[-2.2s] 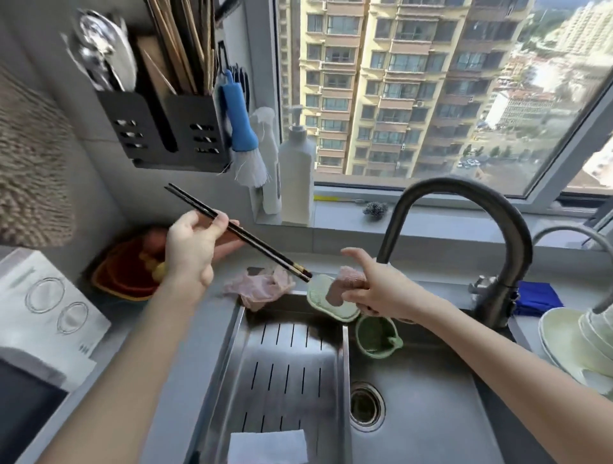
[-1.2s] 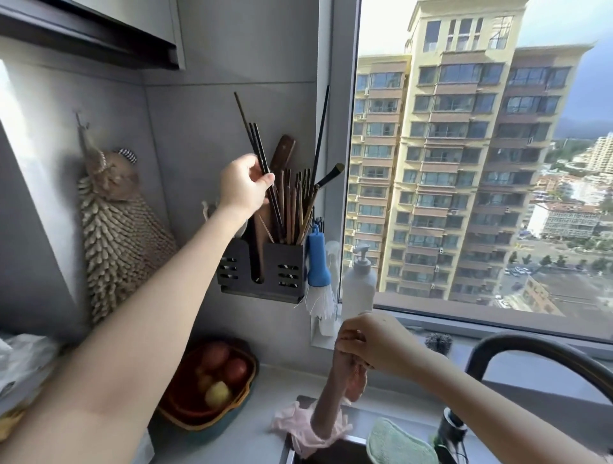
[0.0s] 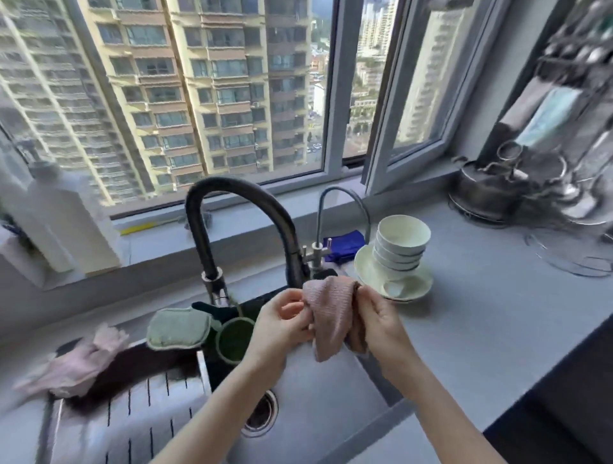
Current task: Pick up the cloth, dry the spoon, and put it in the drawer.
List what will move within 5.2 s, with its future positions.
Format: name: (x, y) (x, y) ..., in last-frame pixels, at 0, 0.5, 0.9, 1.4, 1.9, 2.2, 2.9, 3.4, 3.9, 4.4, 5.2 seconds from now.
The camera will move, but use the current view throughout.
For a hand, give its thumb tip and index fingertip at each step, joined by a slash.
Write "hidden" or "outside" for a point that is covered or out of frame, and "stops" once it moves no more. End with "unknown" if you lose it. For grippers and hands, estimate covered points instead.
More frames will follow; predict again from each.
dusty pink knitted cloth: (332, 314) (444, 332) (463, 324) (456, 311) (454, 292) (427, 308) (398, 378) (379, 330) (405, 314) (407, 319) (414, 343)
white ceramic soup spoon: (398, 288) (398, 288) (398, 288) (399, 284) (393, 293) (381, 318) (357, 342) (374, 336) (394, 329) (395, 326) (435, 375)
left hand: (323, 309)/(320, 307) (392, 288)/(390, 292) (382, 287)/(379, 288) (371, 276)/(377, 278) (361, 294)/(361, 293) (353, 317)/(367, 325) (362, 345)/(365, 345) (366, 342)/(376, 352) (379, 331)/(388, 351) (383, 325)/(392, 346) (401, 304)/(392, 319)
right hand: (353, 285)/(332, 287) (448, 320)/(453, 306) (463, 314)/(468, 298) (457, 303)/(460, 287) (455, 288)/(454, 268) (415, 304)/(408, 283) (390, 355)/(390, 347) (373, 328)/(374, 305) (405, 301)/(411, 285) (397, 308)/(406, 294) (401, 325)/(402, 304)

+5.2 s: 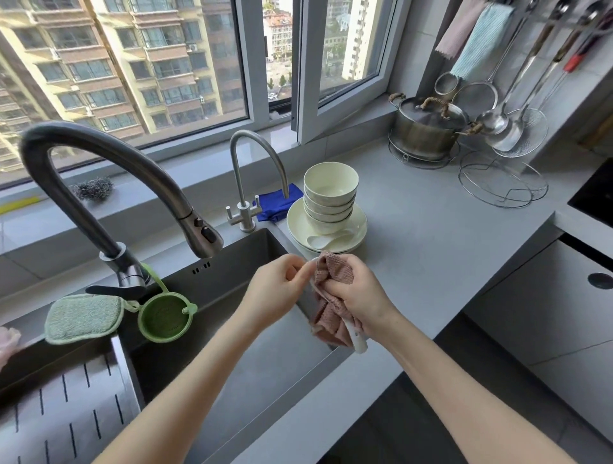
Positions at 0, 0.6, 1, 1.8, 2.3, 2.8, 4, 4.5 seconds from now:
dusty pink knitted cloth: (331, 298) (434, 330) outside outside outside outside outside outside
white ceramic soup spoon: (351, 327) (422, 278) outside outside outside outside outside outside
left hand: (313, 260)/(307, 277) (409, 267)/(398, 289) outside outside outside outside outside outside
right hand: (318, 281)/(320, 260) (425, 313)/(437, 289) outside outside outside outside outside outside

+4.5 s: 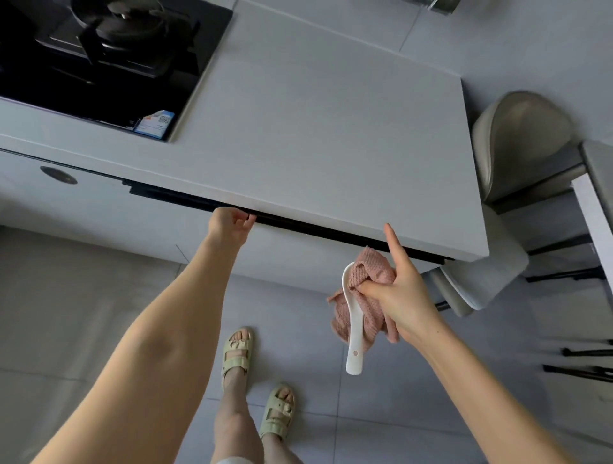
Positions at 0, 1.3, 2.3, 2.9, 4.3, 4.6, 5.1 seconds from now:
dusty pink knitted cloth: (366, 295) (239, 263) (240, 260) (231, 262) hidden hidden hidden
white ceramic soup spoon: (354, 320) (219, 276) (187, 219) (187, 217) hidden hidden hidden
drawer with wire dish rack: (285, 227) (282, 311) (282, 311) (282, 311) (282, 311) hidden hidden
left hand: (245, 220)/(242, 213) (221, 278)/(219, 270) (181, 229)/(183, 229) (178, 248)/(184, 230) unknown
right hand: (362, 286)/(382, 219) (233, 252)/(244, 221) (236, 251)/(244, 224) (226, 249)/(237, 223) unknown

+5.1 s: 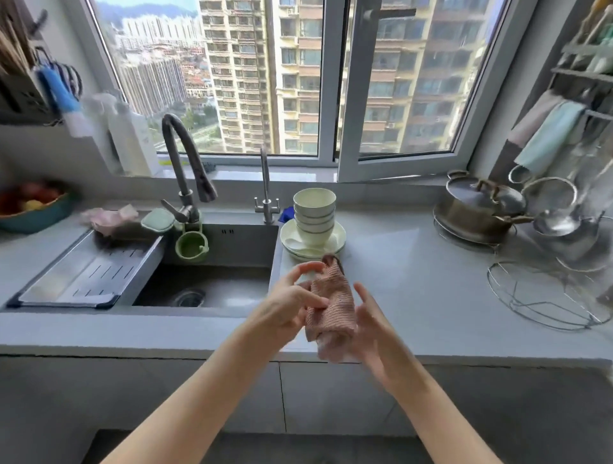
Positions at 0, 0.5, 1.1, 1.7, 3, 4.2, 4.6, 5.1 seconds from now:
dusty pink knitted cloth: (330, 308) (367, 246) (369, 249) (321, 226) (274, 243) (272, 228) (268, 232) (286, 262)
white ceramic soup spoon: hidden (305, 235) (298, 240) (280, 228) (250, 226) (263, 228) (263, 242) (288, 221)
left hand: (322, 311)/(329, 272) (307, 251)/(312, 246) (309, 242)/(310, 236) (269, 234)/(270, 238) (242, 240)/(244, 241) (256, 214)/(252, 229) (262, 211)/(262, 224) (296, 228)/(290, 235)
right hand: (344, 303)/(342, 283) (364, 244)/(375, 217) (366, 248)/(377, 224) (319, 234)/(316, 213) (285, 223)/(277, 225) (265, 222)/(262, 220) (256, 226)/(256, 225) (283, 248)/(285, 249)

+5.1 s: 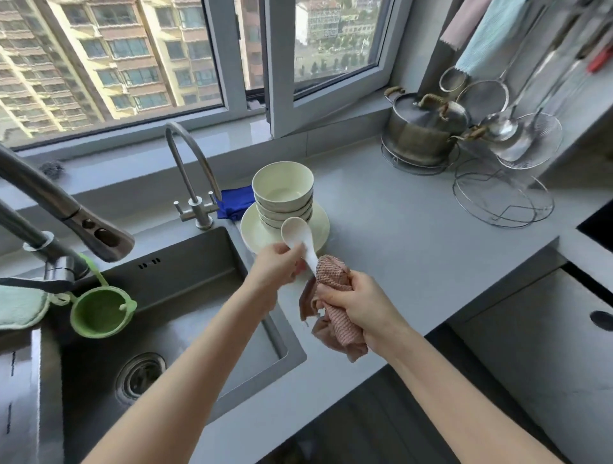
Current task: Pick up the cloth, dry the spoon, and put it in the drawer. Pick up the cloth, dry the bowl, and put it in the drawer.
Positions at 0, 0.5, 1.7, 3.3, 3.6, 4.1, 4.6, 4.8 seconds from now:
dusty pink knitted cloth: (332, 306) (597, 423) outside outside outside outside outside outside
white ceramic soup spoon: (304, 245) (513, 313) outside outside outside outside hidden hidden
left hand: (304, 244)/(307, 260) (518, 325)/(529, 345) outside outside outside outside outside/(555, 421) outside
right hand: (317, 288)/(317, 287) (595, 374)/(575, 379) outside outside outside outside unknown

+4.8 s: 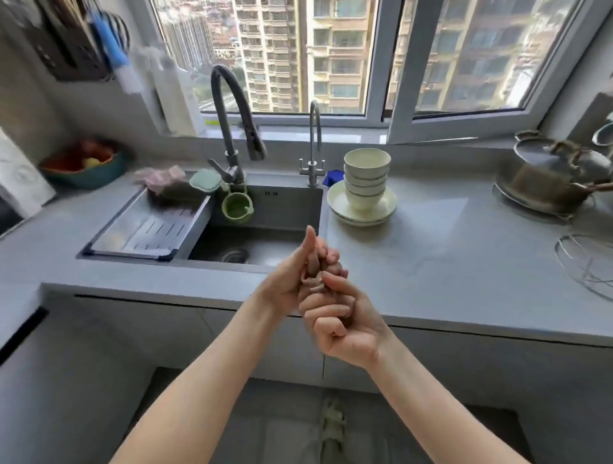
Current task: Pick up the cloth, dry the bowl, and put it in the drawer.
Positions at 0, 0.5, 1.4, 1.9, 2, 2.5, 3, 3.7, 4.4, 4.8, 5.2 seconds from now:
dusty pink knitted cloth: (317, 282) (278, 213) (267, 197) (282, 223) (283, 226) (285, 209) (333, 184) (399, 162) (414, 144) (366, 132) (338, 141)
cream ceramic bowl: (367, 162) (367, 162) (367, 162) (367, 162) (367, 162) (367, 162) (367, 162) (368, 160) (373, 141) (360, 134) (346, 151)
left hand: (328, 228)/(332, 255) (268, 196)/(274, 199) (285, 178)/(270, 184) (280, 200)/(283, 211) (281, 203)/(285, 213) (289, 197)/(290, 202) (322, 164)/(322, 173) (348, 163)/(352, 166) (359, 126)/(367, 116) (360, 112)/(370, 120) (346, 129)/(351, 141)

